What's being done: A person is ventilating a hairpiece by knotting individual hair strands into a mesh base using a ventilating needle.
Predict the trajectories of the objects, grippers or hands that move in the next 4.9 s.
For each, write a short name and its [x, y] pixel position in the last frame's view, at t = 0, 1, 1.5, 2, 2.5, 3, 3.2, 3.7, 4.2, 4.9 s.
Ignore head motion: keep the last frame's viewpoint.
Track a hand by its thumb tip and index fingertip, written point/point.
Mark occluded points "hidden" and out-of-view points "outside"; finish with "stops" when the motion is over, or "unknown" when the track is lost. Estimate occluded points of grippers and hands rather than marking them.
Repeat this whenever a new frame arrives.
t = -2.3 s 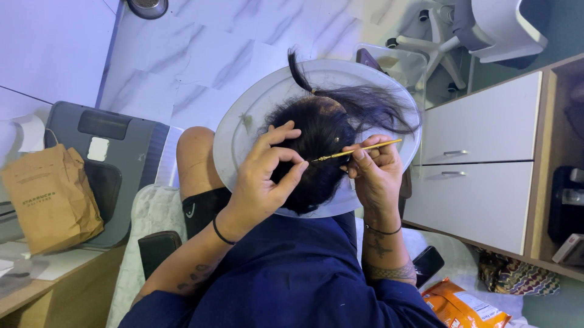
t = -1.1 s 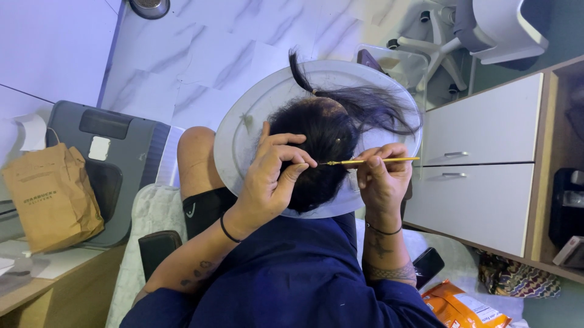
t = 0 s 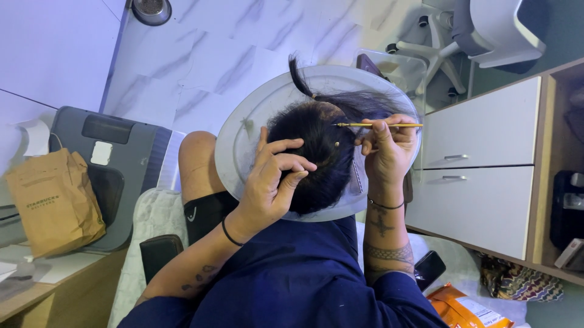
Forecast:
gold ventilating needle: [379, 125] [366, 146] [398, 150] [369, 165] [365, 167] [359, 158] [356, 158] [355, 159] [355, 159] [360, 162]
left hand: [306, 170]/[304, 175] [297, 187]/[294, 190] [316, 201]/[310, 201] [315, 203]/[308, 204] unknown
right hand: [380, 121]/[391, 122] [365, 147]/[380, 153] [404, 147]/[406, 150] [367, 166]/[383, 160] [361, 168]/[376, 163] [360, 159]/[371, 156] [354, 156]/[365, 153] [351, 160]/[364, 152] [353, 159]/[364, 153] [357, 162]/[370, 158]

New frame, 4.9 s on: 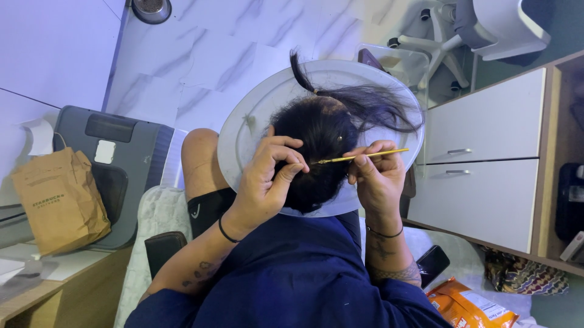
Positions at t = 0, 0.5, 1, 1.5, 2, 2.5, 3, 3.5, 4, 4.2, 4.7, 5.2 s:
gold ventilating needle: [362, 156] [367, 155] [384, 118] [381, 149] [366, 155] [363, 150] [357, 148] [355, 149] [360, 148] [361, 148] [358, 152] [362, 155]
left hand: [299, 162]/[298, 166] [300, 159]/[298, 165] [302, 163]/[299, 167] [325, 189]/[319, 190] [324, 191]/[317, 193] [325, 191]/[317, 193] [306, 177]/[301, 178] [297, 161]/[293, 162] [297, 159]/[295, 163] [298, 159]/[297, 163] [294, 158]/[291, 162] [302, 159]/[300, 165]
right hand: [359, 156]/[372, 151] [366, 153]/[377, 152] [383, 114]/[395, 115] [384, 145]/[392, 144] [361, 156]/[377, 151] [361, 150]/[374, 146] [354, 148]/[365, 142] [353, 149]/[365, 143] [358, 149]/[372, 142] [359, 149]/[373, 142] [356, 152]/[370, 147] [359, 155]/[374, 151]

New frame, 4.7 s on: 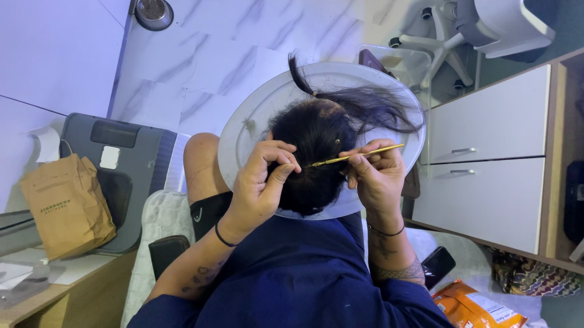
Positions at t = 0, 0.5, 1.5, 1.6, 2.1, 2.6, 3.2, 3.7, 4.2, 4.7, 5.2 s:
gold ventilating needle: [357, 155] [360, 158] [374, 114] [382, 107] [378, 152] [365, 156] [360, 150] [354, 151] [354, 153] [359, 150] [363, 156]
left hand: [290, 163]/[288, 167] [297, 164]/[296, 170] [299, 173]/[295, 177] [299, 179]/[296, 182] [325, 196]/[317, 196] [324, 199]/[316, 199] [326, 198]/[318, 199] [321, 197]/[314, 198] [295, 164]/[291, 165] [294, 167]/[292, 171] [293, 166]/[291, 170]
right hand: [354, 155]/[368, 149] [357, 158]/[372, 154] [372, 109]/[385, 111] [382, 102]/[392, 105] [381, 147]/[389, 147] [362, 158]/[379, 152] [361, 150]/[372, 146] [354, 151]/[365, 145] [351, 156]/[364, 146] [356, 153]/[370, 144] [360, 156]/[373, 149]

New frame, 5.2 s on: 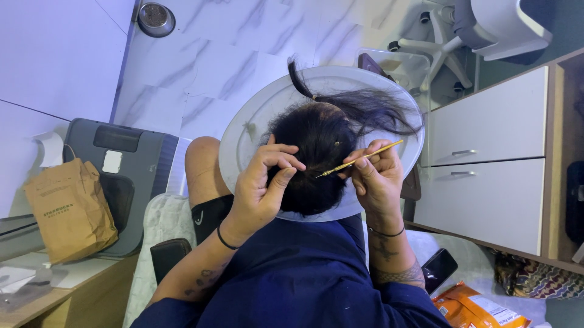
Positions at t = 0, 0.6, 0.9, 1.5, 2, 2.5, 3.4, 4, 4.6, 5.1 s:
gold ventilating needle: [362, 158] [364, 161] [364, 147] [404, 110] [365, 164] [362, 165] [351, 156] [351, 157] [358, 157] [361, 162]
left hand: [292, 167]/[291, 171] [290, 165]/[289, 171] [293, 167]/[292, 173] [300, 185]/[297, 187] [324, 207]/[316, 204] [323, 209]/[317, 206] [295, 169]/[289, 168] [279, 162]/[281, 166] stops
right hand: [359, 157]/[372, 150] [362, 158]/[376, 155] [360, 147]/[375, 143] [406, 107]/[411, 111] [358, 166]/[378, 159] [356, 166]/[374, 160] [350, 157]/[362, 151] [351, 157]/[363, 150] [359, 155]/[368, 151] [358, 160]/[370, 156]

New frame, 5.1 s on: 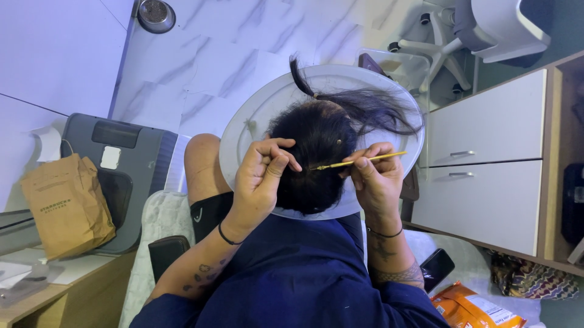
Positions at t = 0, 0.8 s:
gold ventilating needle: [361, 160] [378, 119]
left hand: [282, 155]/[284, 161] [291, 170]/[288, 174]
right hand: [359, 158]/[370, 155] [380, 115]/[390, 117]

